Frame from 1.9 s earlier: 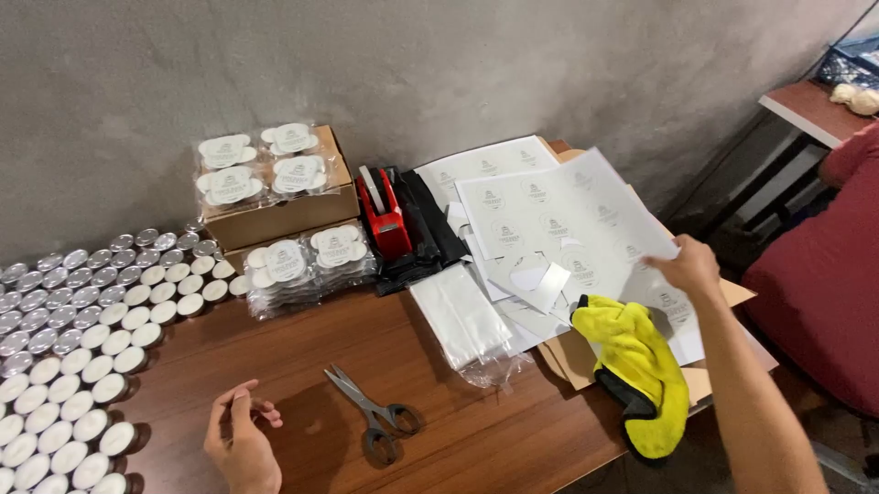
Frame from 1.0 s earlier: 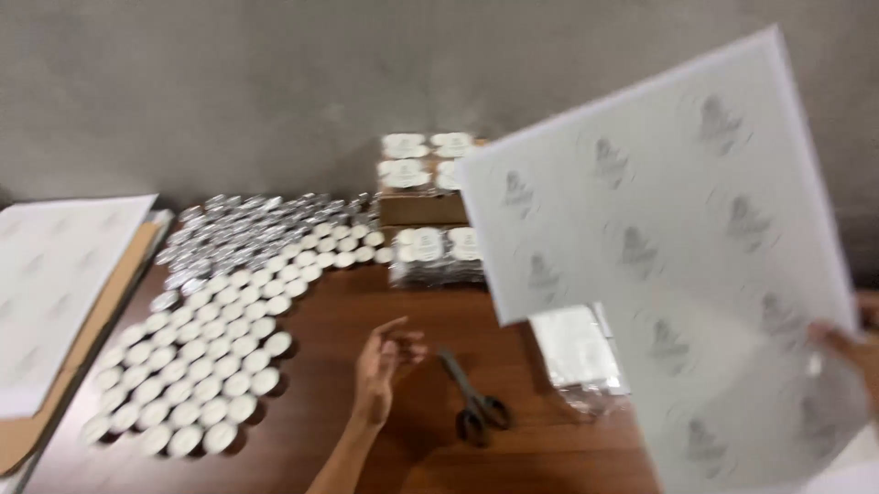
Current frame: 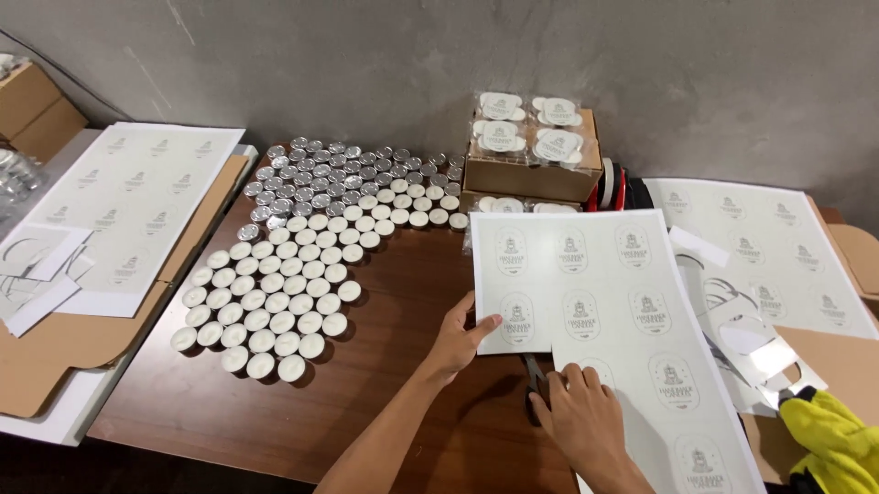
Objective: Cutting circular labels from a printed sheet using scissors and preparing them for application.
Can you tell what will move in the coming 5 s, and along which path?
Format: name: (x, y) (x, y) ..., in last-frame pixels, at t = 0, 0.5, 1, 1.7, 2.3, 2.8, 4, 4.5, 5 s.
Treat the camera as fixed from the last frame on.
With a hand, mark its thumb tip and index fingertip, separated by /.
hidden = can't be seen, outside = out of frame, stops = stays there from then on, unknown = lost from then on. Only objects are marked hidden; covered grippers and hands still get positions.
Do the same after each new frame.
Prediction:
black-handled scissors: (536, 381) (522, 404) (576, 398) (609, 406) (582, 423) (568, 394) (562, 386) (562, 380) (560, 370)
right hand: (535, 397)/(555, 385) (544, 433)/(554, 418) (588, 430)/(579, 421) (600, 434)/(593, 406) (585, 440)/(595, 455) (568, 414)/(577, 418) (556, 405)/(566, 411) (560, 403)/(571, 405) (559, 390)/(569, 394)

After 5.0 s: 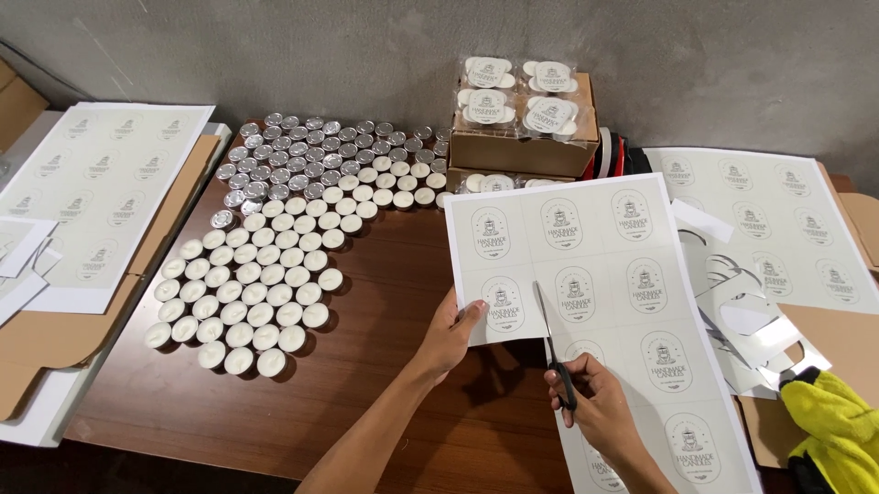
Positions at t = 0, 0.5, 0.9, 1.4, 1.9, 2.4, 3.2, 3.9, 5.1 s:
printed label sheet with a cut-out corner: (610, 316) (607, 317) (605, 317) (603, 316) (602, 317) (596, 323) (591, 305) (593, 310) (587, 315)
black-handled scissors: (554, 357) (552, 348) (552, 342) (551, 339) (551, 335) (583, 336) (596, 285) (596, 289) (576, 281)
right hand: (552, 376)/(562, 380) (551, 364)/(563, 372) (546, 357)/(553, 363) (546, 354)/(554, 359) (547, 352)/(558, 356) (589, 353)/(599, 358) (613, 297)/(625, 295) (607, 307)/(623, 295) (590, 298)/(605, 283)

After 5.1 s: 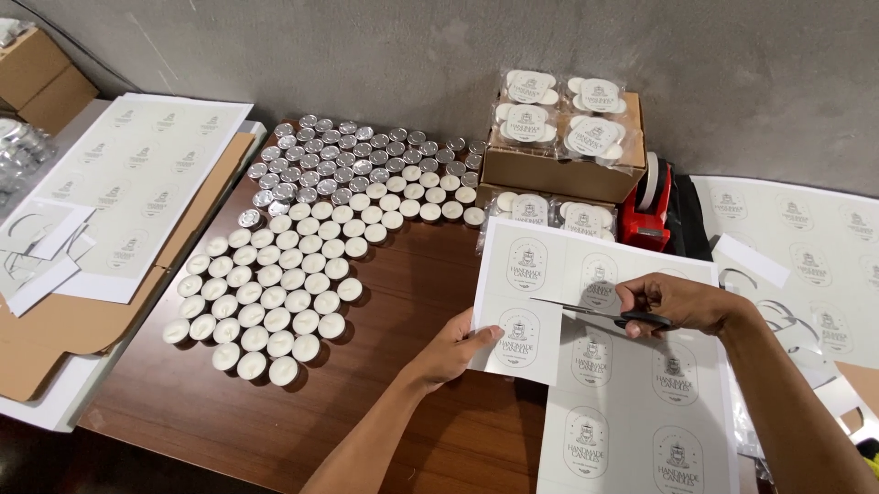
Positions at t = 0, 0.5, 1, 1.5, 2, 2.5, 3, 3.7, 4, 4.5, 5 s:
printed label sheet with a cut-out corner: (621, 360) (604, 359) (604, 362) (605, 364) (605, 367) (618, 387) (618, 387) (618, 387) (618, 387) (682, 410) outside
black-handled scissors: (607, 314) (607, 315) (592, 312) (574, 311) (564, 310) (557, 309) (553, 309) (488, 360) stops
small square paper label: hidden hidden hidden hidden hidden (523, 349) (443, 273) (409, 270) (412, 267) (407, 268) (404, 272)
left hand: (500, 331)/(512, 313) (498, 333)/(508, 314) (498, 335)/(513, 316) (501, 337)/(514, 321) (503, 336)/(519, 334) (504, 337)/(520, 335) (429, 274)/(433, 268) (395, 277)/(393, 266) (398, 275)/(397, 264) (397, 276)/(390, 263) (394, 279)/(389, 264)
right hand: (622, 335)/(640, 319) (628, 335)/(637, 314) (606, 336)/(620, 313) (585, 329)/(603, 311) (573, 337)/(580, 322) (561, 336)/(572, 320) (565, 328)/(565, 321) (523, 381)/(534, 374) (689, 424)/(758, 433) (758, 448)/(783, 429) outside

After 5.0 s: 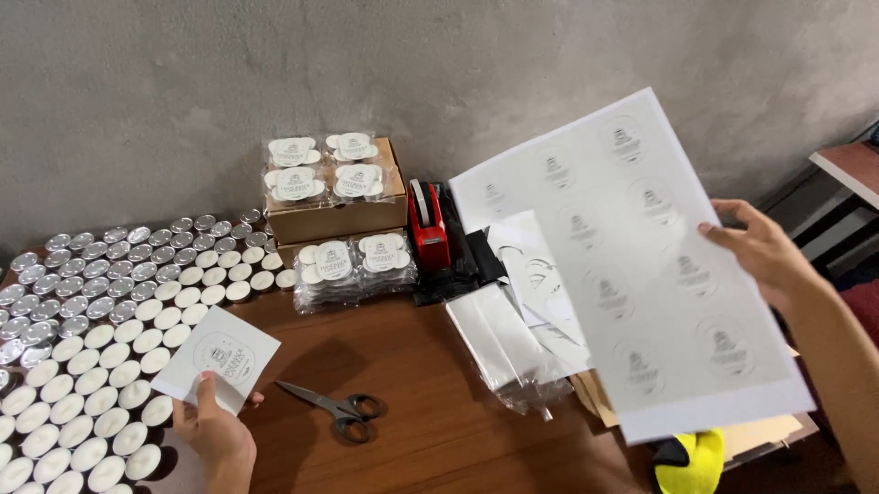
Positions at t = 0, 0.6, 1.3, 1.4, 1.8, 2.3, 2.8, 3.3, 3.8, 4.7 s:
printed label sheet with a cut-out corner: (639, 261) (596, 263) (556, 247) stops
black-handled scissors: (335, 409) (335, 409) (343, 401) (350, 401) (373, 387) (382, 373) (372, 400) stops
small square paper label: (218, 361) (249, 356) (283, 349) (279, 352) (263, 353) (274, 364) (299, 370) (301, 370) (305, 374) (310, 373)
left hand: (206, 373)/(198, 360) (230, 372)/(216, 359) (270, 367)/(266, 345) (266, 369)/(263, 350) (254, 369)/(246, 352) (273, 376)/(268, 354) (315, 380)/(308, 358) (318, 383)/(310, 360) (324, 387)/(314, 363) (327, 389)/(317, 364)
right hand: (702, 228)/(704, 216) (636, 238)/(651, 229) (356, 431)/(362, 407) (364, 429)/(367, 400) (400, 398)/(407, 384) (380, 390)/(386, 398) (368, 424)/(378, 433) (367, 425)/(384, 442) stops

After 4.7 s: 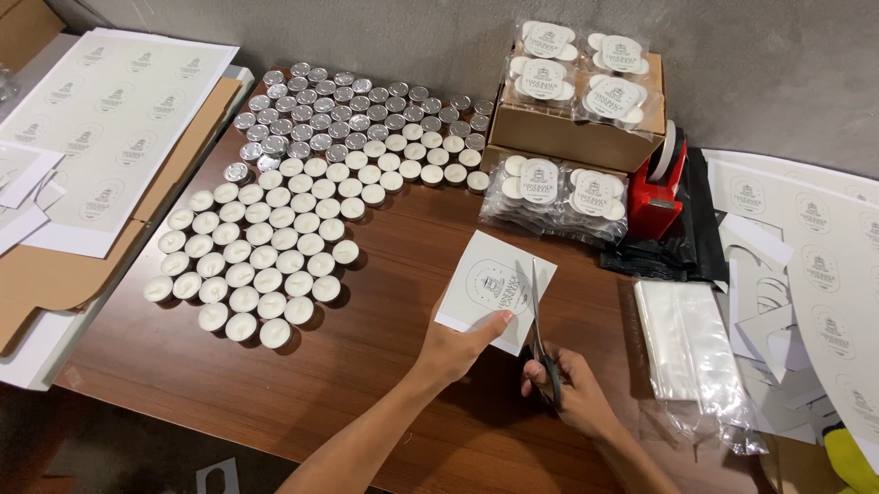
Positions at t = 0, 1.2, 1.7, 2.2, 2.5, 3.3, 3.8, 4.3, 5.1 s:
left hand: (511, 316)/(502, 285) (504, 324)/(497, 283) (504, 326)/(499, 285) (499, 329)/(497, 288) (496, 332)/(496, 290) (513, 312)/(512, 290) (510, 318)/(508, 293) (507, 318)/(505, 295) (514, 322)/(512, 300)
right hand: (524, 362)/(527, 391) (529, 367)/(538, 379) (529, 368)/(537, 375) (533, 375)/(544, 379) (532, 379)/(550, 380) (524, 369)/(538, 376) stops

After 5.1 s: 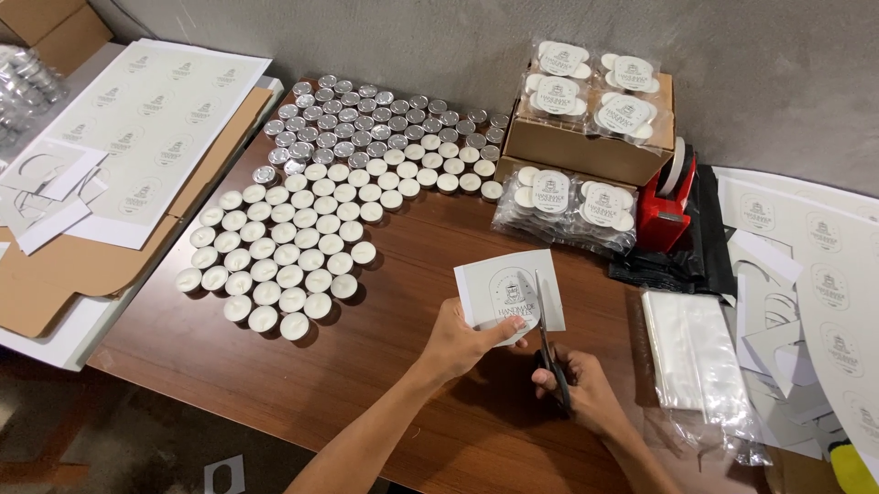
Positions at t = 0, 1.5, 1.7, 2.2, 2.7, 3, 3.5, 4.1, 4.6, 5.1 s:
small square paper label: (510, 294) (518, 306) (518, 307) (516, 309) (516, 311) (511, 313) (508, 316) (504, 320) (516, 296) (511, 293)
left hand: (523, 324)/(522, 303) (527, 337)/(530, 321) (528, 340)/(531, 324) (523, 345)/(522, 337) (522, 347)/(522, 339) (514, 351)/(511, 343) (509, 352)/(507, 345) (507, 359)/(502, 352) (533, 326)/(517, 289) (528, 321)/(527, 306)
right hand: (531, 371)/(538, 380) (533, 368)/(538, 377) (537, 366)/(542, 384) (533, 374)/(548, 386) (538, 379)/(555, 389) (540, 384)/(559, 392) (542, 388)/(560, 392) (545, 391)/(565, 393) (528, 369)/(546, 383) (532, 373)/(548, 383)

